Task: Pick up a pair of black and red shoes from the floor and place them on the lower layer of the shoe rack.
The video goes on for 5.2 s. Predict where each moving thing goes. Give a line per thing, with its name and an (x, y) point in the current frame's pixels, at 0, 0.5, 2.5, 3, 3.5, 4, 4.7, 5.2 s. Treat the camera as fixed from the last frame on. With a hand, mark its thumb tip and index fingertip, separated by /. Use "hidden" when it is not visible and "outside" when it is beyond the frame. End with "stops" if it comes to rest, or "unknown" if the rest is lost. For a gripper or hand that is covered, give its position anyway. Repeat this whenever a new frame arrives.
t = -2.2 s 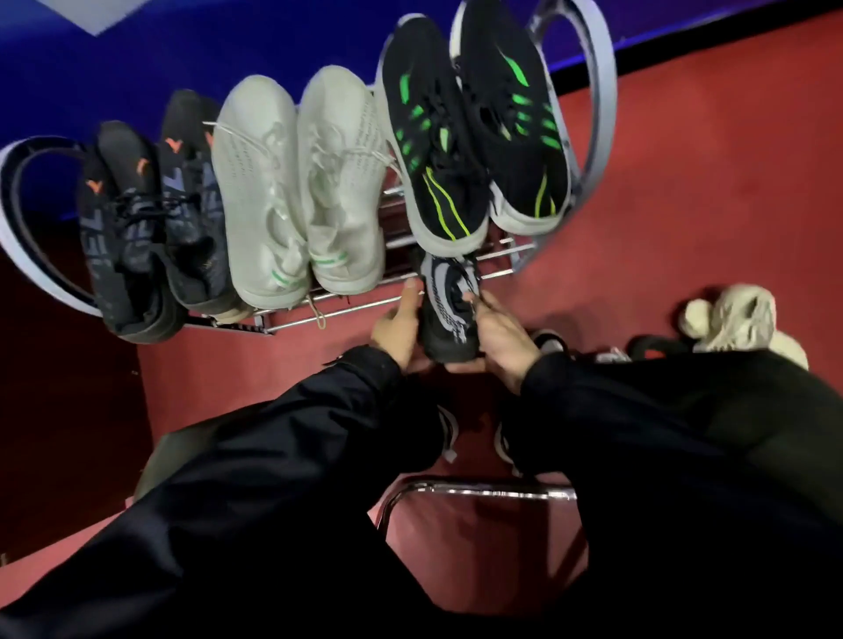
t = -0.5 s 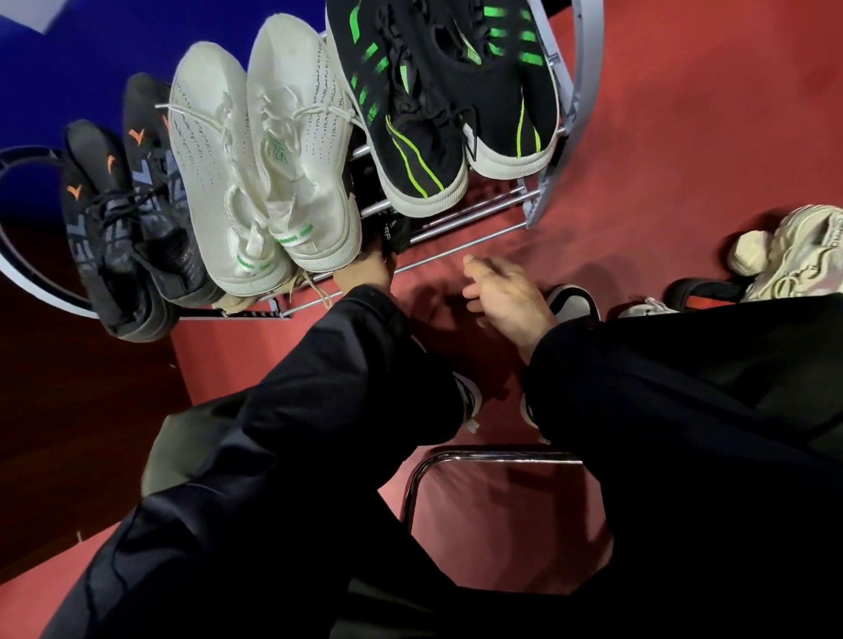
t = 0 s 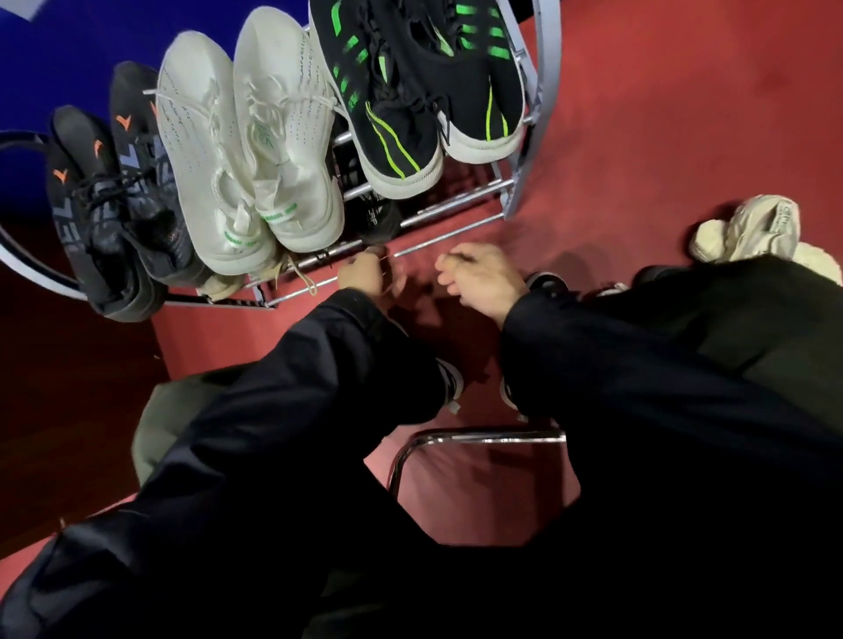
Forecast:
black shoe with red stripe: hidden hidden (791, 446) (829, 435) outside (701, 232) (672, 225) (668, 214)
black shoe with red stripe: (655, 274) (655, 274) (655, 274) (655, 274) (655, 274) (683, 310) (678, 307) (685, 291)
left hand: (386, 251)/(385, 251) (504, 193)/(524, 201) outside outside/(837, 388) outside (660, 233)/(649, 238) (623, 238)/(627, 244) (624, 235)/(633, 241)
right hand: (440, 262)/(437, 275) (516, 190)/(500, 205) (796, 434)/(779, 417) outside (748, 325)/(741, 320) (659, 289)/(659, 286) (676, 274)/(668, 287) (733, 264)/(730, 267)

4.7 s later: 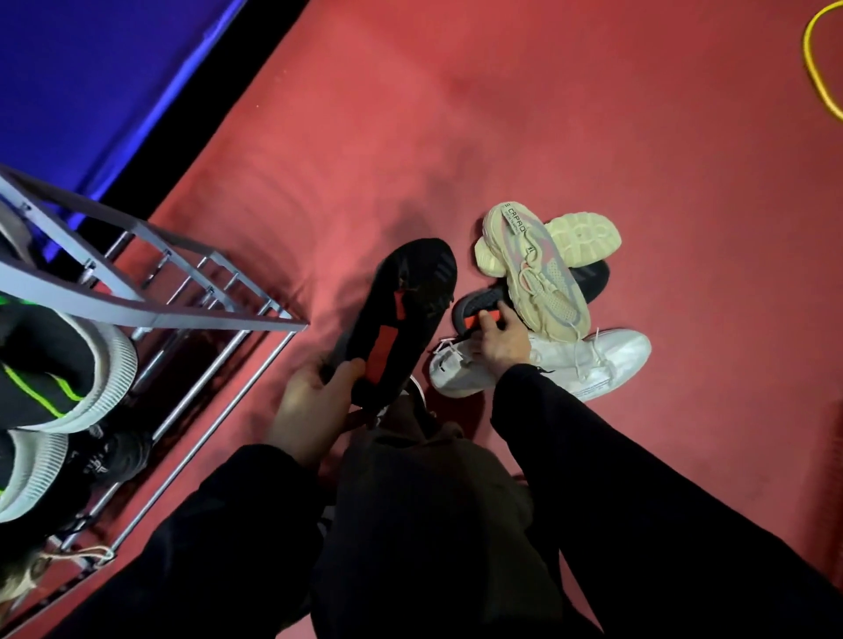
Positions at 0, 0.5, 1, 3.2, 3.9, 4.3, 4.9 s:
black shoe with red stripe: (399, 320) (391, 310) (378, 285) (93, 448) hidden hidden (156, 398)
black shoe with red stripe: (527, 298) (514, 292) (482, 326) (163, 482) (103, 499) (142, 432) (140, 415)
left hand: (358, 361)/(366, 364) (360, 354)/(372, 356) (373, 334)/(376, 359) (72, 480)/(159, 410) (187, 456)/(194, 439) (139, 389)/(174, 375) (150, 407)/(129, 372)
right hand: (478, 307)/(487, 312) (500, 296)/(498, 302) (551, 288)/(556, 305) (235, 474)/(260, 431) (192, 469)/(204, 456) (191, 421)/(202, 417) (173, 400)/(216, 389)

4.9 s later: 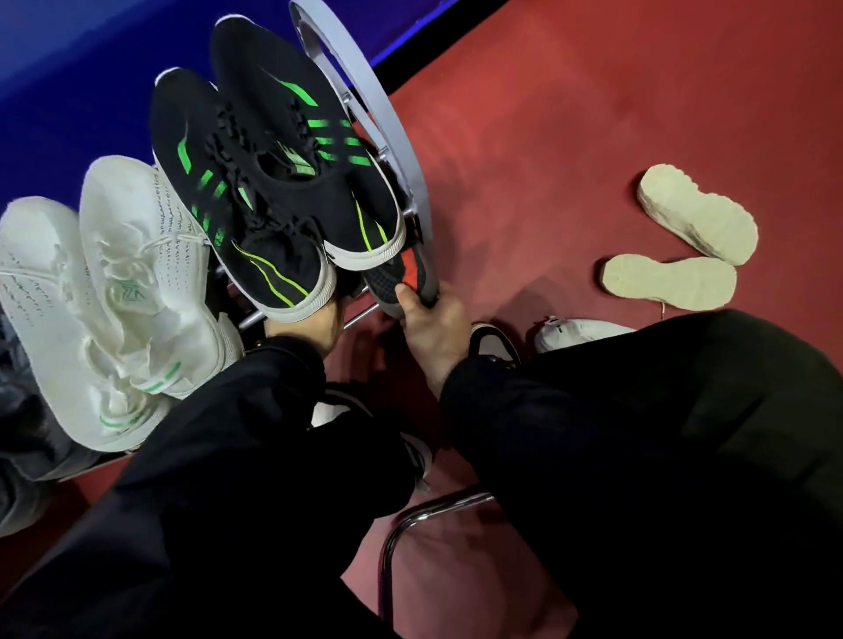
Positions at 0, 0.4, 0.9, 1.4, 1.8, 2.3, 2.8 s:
black shoe with red stripe: (400, 274) (404, 267) (408, 261) (407, 263) (408, 266) (403, 255) (399, 250)
left hand: (343, 288)/(329, 256) (343, 316)/(324, 309) (360, 300)/(333, 276) (374, 295)/(341, 295) (390, 302)/(376, 254) (363, 299)/(348, 296) (350, 296)/(324, 296)
right hand: (396, 279)/(406, 287) (400, 283)/(429, 263) (411, 273)/(419, 252) (407, 272)/(426, 262) (384, 299)/(420, 270) (399, 264)/(414, 246) (407, 262)/(433, 248)

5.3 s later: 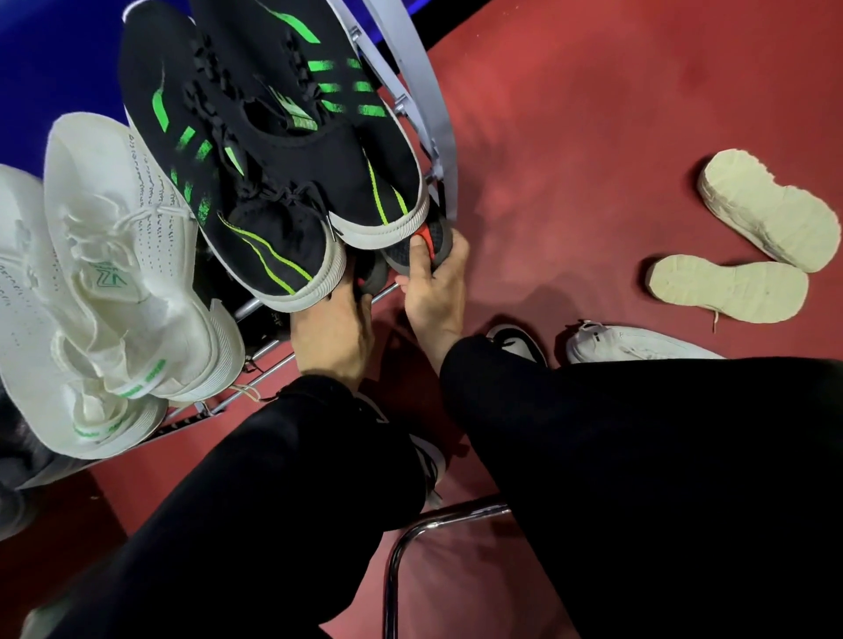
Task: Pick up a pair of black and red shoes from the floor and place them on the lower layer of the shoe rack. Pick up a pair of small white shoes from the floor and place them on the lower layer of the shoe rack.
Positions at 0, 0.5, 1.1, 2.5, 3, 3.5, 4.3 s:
black shoe with red stripe: (367, 269) (363, 269) (357, 269) (342, 274) stops
small white shoe: (635, 344) (635, 344) (635, 344) (635, 344) (639, 337) (603, 258) (580, 223)
small white shoe: hidden hidden hidden (809, 413) (809, 413) (748, 400) outside

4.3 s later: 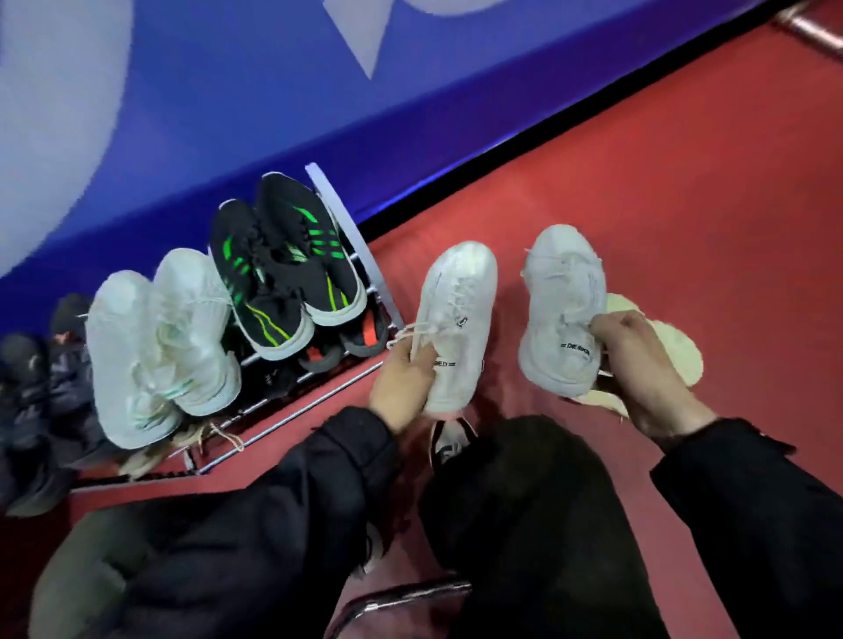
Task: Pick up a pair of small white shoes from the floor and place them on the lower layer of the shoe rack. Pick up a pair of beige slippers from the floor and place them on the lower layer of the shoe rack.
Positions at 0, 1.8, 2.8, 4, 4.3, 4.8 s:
small white shoe: (454, 324) (218, 442) stops
small white shoe: (562, 310) (301, 467) (243, 433) (255, 421) stops
left hand: (432, 336)/(442, 343) (206, 482)/(212, 477) (257, 449)/(254, 459) (286, 449)/(285, 449) (334, 396)/(335, 400) (514, 353)/(518, 356)
right hand: (579, 327)/(586, 335) (330, 462)/(337, 456) (317, 474)/(313, 479) (318, 437)/(308, 446) (317, 386)/(317, 394) (565, 387)/(555, 388)

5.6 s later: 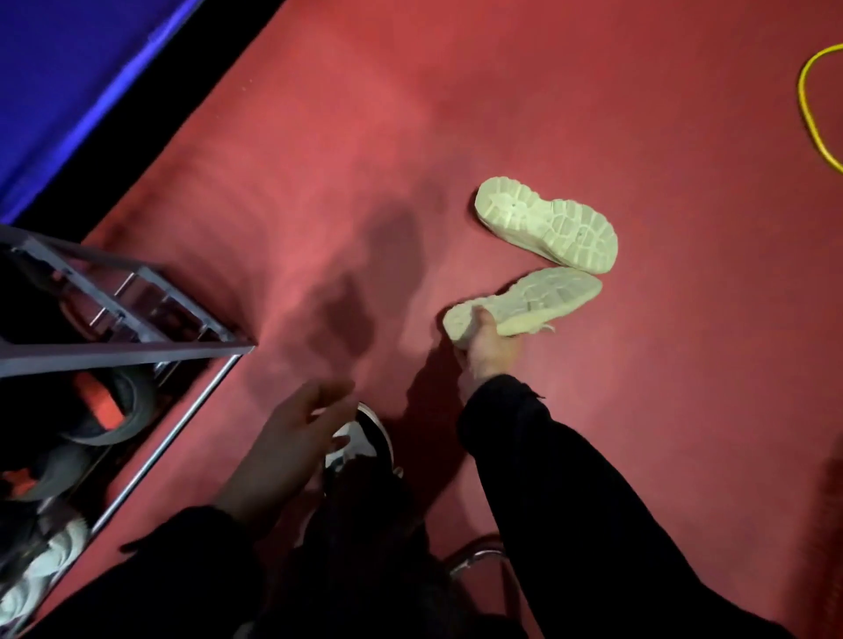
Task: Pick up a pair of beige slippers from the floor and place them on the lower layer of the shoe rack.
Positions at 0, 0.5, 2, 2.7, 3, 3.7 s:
beige shoe: (522, 306) (410, 302) outside outside outside outside
beige shoe: (547, 225) (547, 225) outside (63, 584) (65, 578) (97, 510)
left hand: (352, 400)/(359, 390) (409, 353)/(396, 317) outside outside outside outside
right hand: (473, 303)/(482, 317) (461, 238)/(471, 225) outside/(80, 508) (49, 585)/(88, 547) (77, 593)/(113, 561) (98, 500)/(114, 479)

